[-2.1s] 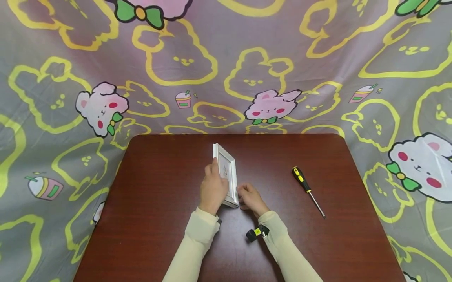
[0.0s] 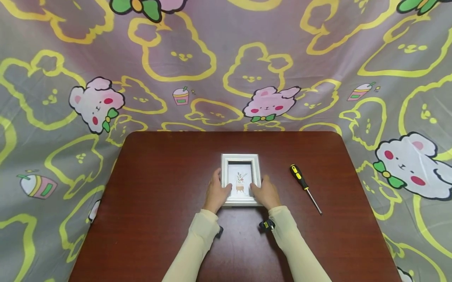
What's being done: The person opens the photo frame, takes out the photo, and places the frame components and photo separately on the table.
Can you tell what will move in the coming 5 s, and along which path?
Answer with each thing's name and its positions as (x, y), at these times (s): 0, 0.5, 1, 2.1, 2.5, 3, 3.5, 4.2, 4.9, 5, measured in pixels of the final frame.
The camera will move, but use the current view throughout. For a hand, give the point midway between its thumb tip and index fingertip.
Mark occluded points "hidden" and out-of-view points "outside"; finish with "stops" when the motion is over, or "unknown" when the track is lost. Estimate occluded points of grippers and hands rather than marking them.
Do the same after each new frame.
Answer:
white picture frame: (241, 179) (239, 182) (231, 174) (201, 157) stops
photo with a deer drawing: (240, 180) (240, 180) (240, 180) (240, 180) (240, 180) (238, 183) (242, 183) (247, 198) stops
left hand: (225, 176) (223, 176) (213, 169) (186, 151) (185, 153) (205, 172) (231, 186) (236, 201) (232, 200) (231, 198)
right hand: (257, 182) (256, 186) (248, 173) (214, 159) (215, 159) (248, 167) (254, 186) (261, 200) (262, 199) (262, 197)

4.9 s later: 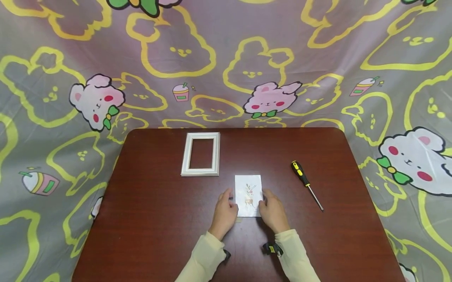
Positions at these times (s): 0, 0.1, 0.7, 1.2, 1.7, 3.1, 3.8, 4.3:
photo with a deer drawing: (249, 196) (248, 196) (249, 196) (249, 196) (249, 196) (249, 196) (249, 208) (248, 209)
clear plastic sheet: (249, 193) (248, 190) (248, 165) (247, 157) (246, 159) (246, 155) stops
brown cardboard backing: (236, 219) (236, 219) (236, 219) (236, 219) (236, 219) (236, 219) (238, 232) hidden
left hand: (233, 197) (232, 195) (236, 169) (238, 160) (237, 165) (236, 178) (235, 202) (235, 203)
right hand: (263, 195) (262, 193) (260, 165) (258, 161) (261, 164) (263, 180) (263, 205) (262, 208)

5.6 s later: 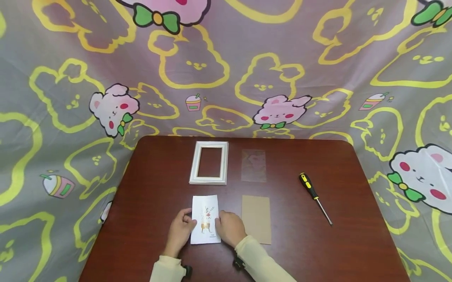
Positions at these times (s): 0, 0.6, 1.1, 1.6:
left hand: (193, 216) (189, 217) (206, 222) (207, 222)
right hand: (218, 222) (220, 224) (246, 214) (246, 222)

